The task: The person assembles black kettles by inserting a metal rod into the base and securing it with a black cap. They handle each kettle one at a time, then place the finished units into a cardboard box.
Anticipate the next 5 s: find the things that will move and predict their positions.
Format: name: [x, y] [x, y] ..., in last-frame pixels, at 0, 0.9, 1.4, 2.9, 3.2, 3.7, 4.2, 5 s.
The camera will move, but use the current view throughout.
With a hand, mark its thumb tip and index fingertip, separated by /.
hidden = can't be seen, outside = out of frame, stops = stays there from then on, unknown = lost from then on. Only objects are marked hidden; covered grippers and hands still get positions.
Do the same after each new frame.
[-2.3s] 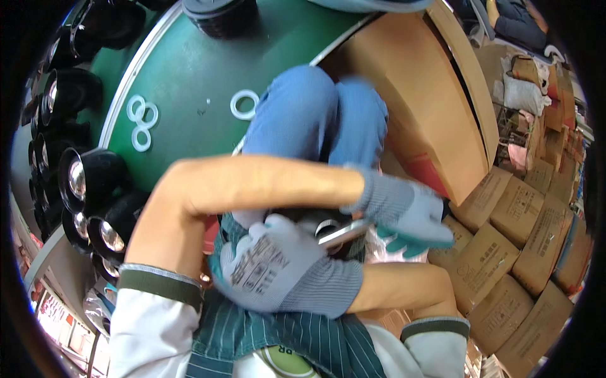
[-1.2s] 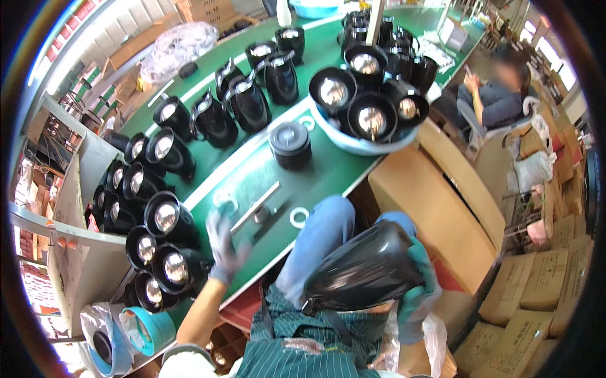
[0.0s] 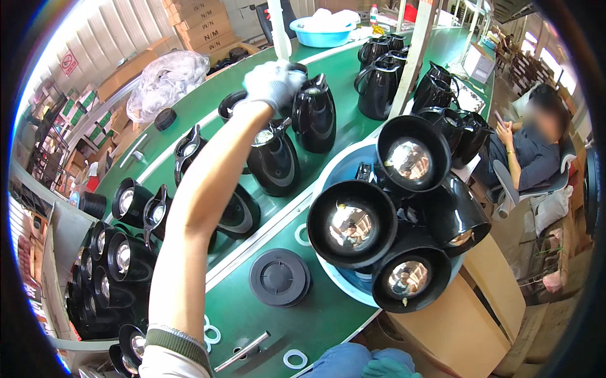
black kettle: [134, 203] [134, 203] [134, 203] [134, 203] [134, 204] [137, 167] outside outside
black kettle: hidden [242, 107] [91, 169] [209, 336] [203, 327] stops
black kettle: [294, 76] [263, 73] [199, 94] [215, 274] stops
left hand: [304, 75]/[288, 70] [246, 72]/[239, 61] [62, 87]/[71, 57] [225, 309]/[209, 280] [140, 235]/[133, 218] [120, 199]/[113, 184] unknown
right hand: [401, 349]/[368, 336] [406, 360]/[372, 346] [411, 364]/[380, 352] outside/[368, 363] [392, 377]/[373, 362] outside/[363, 372] unknown

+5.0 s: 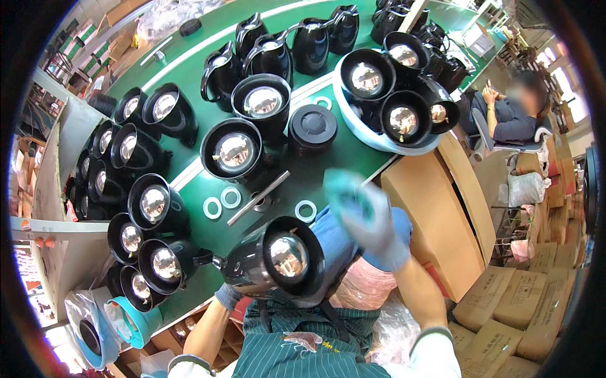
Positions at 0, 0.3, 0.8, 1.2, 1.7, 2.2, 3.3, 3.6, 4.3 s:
black kettle: [273, 262] [264, 254] [277, 267] [298, 293] [302, 255] [321, 282] [334, 263] [349, 273] [406, 297]
round black base cap: [313, 125] [309, 122] [330, 265] [355, 311] [371, 263] [388, 294] [398, 269] hidden hidden
left hand: [272, 269]/[277, 253] [278, 267]/[281, 249] [291, 280]/[299, 258] [287, 295]/[306, 280] [272, 241]/[276, 226] [279, 260]/[282, 241] [310, 263]/[313, 230] [331, 278]/[345, 243] [376, 352]/[422, 294]
right hand: [328, 214]/[330, 184] [296, 147]/[305, 107] [331, 324]/[319, 256] [349, 357]/[347, 324] [385, 321]/[404, 260] [370, 346]/[411, 291] [392, 269]/[385, 249] [383, 268]/[387, 251] [407, 262]/[397, 244]

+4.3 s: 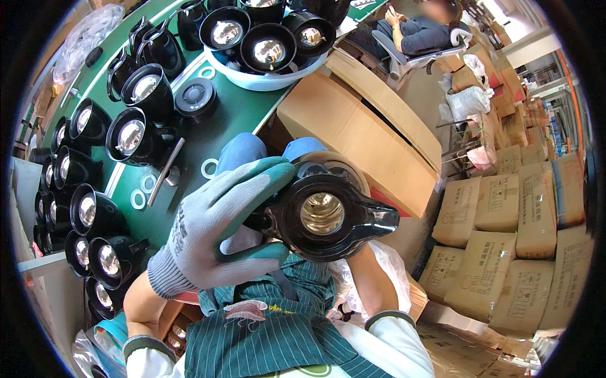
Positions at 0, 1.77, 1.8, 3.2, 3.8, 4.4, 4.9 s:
metal T-handle wrench: [168, 173] [239, 207] [239, 208] [252, 213] [259, 209] [255, 196] [258, 181]
black kettle: [324, 212] [255, 244] stops
left hand: [271, 269]/[278, 171] [222, 233]/[222, 197] [219, 234]/[220, 198] [236, 217]/[227, 186] [275, 170]/[275, 172] [285, 181]/[274, 154] [267, 222]/[244, 198]
right hand: [330, 184]/[317, 171] [299, 193]/[292, 170] [298, 193]/[289, 170] [282, 166]/[256, 171] [302, 289]/[301, 275] [229, 285]/[217, 267] [329, 179]/[296, 171]

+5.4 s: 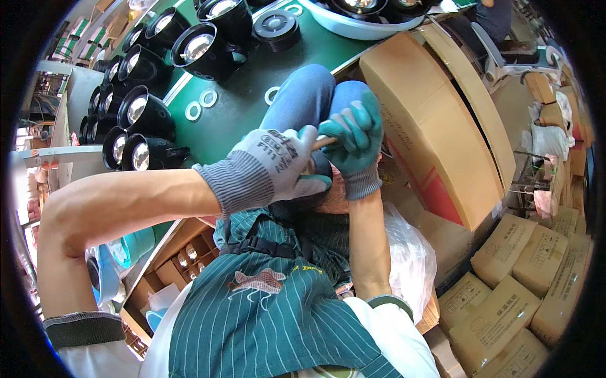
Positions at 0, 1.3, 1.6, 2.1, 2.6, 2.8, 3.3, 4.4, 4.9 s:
metal T-handle wrench: [317, 146] [308, 136] [306, 136] [308, 123] [296, 112] [234, 102] [204, 104] stops
black kettle: [305, 189] [305, 189] [305, 189] [305, 189] [305, 189] [305, 189] [313, 157] outside outside
black kettle: [172, 25] [172, 25] [172, 25] [172, 25] [172, 25] [172, 25] [172, 25] [172, 25] [151, 5]
left hand: [319, 183]/[300, 140] [293, 176]/[303, 133] [279, 175]/[315, 132] [305, 177]/[311, 142] [308, 160]/[328, 115] [249, 127]/[243, 106] [228, 144]/[204, 111] outside [158, 22]/[153, 9]
right hand: [368, 98]/[369, 130] [363, 98]/[358, 131] [382, 148]/[352, 185] [323, 214]/[340, 197] [291, 214]/[299, 188] [313, 193]/[361, 127] [340, 179]/[381, 138] [361, 102]/[342, 101] [315, 88]/[314, 77]

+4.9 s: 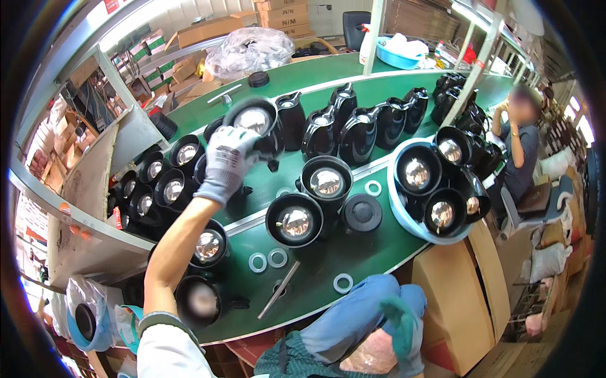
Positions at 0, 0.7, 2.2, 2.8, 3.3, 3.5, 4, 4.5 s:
black kettle: [256, 129] [356, 331] [338, 349] [359, 357] [348, 353] [347, 346] [349, 347] [401, 366]
round black base cap: [363, 213] [363, 213] [387, 367] [411, 373] [398, 364] [398, 353] [402, 350] [410, 357]
left hand: [256, 157]/[257, 138] [285, 328]/[283, 290] [315, 320]/[332, 315] [331, 324]/[336, 317] [319, 328]/[323, 315] [311, 323]/[325, 318] [316, 326]/[323, 309] [319, 348]/[335, 327]
right hand: [398, 317]/[393, 297] [375, 367]/[403, 348] outside/[396, 363] outside/[425, 332] outside/[413, 340] [398, 349]/[388, 320] [394, 345]/[398, 317] [402, 364]/[416, 335]

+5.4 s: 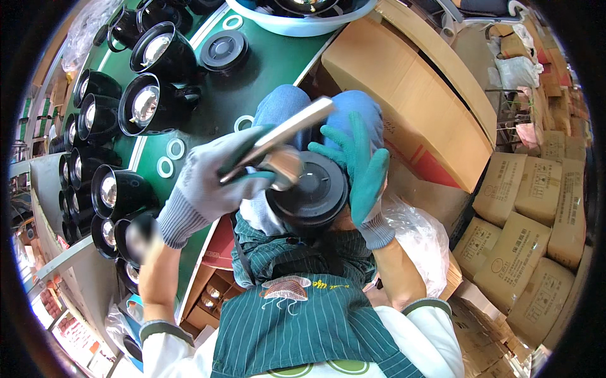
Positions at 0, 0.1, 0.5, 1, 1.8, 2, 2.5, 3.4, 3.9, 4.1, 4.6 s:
metal T-handle wrench: [279, 146] [303, 162] [308, 150] [336, 161] [321, 169] [321, 165] [322, 153] [308, 192] [283, 174] [281, 169] [276, 160]
left hand: [269, 185]/[262, 129] [279, 194]/[296, 141] [284, 188]/[296, 137] [292, 197]/[316, 153] [326, 125]/[345, 128] [373, 132]/[379, 131] [308, 186]/[286, 149] [305, 190]/[292, 167] [312, 176]/[305, 170] [316, 165]/[308, 164] [327, 153]/[336, 146]
right hand: [388, 147]/[348, 117] [390, 156]/[354, 118] [386, 131]/[332, 105] [420, 165]/[366, 145] [345, 285]/[367, 260] [319, 285]/[335, 271] [266, 281]/[237, 265] [355, 134]/[354, 167] [360, 224]/[368, 209] [346, 247]/[362, 223] [285, 284]/[298, 272]

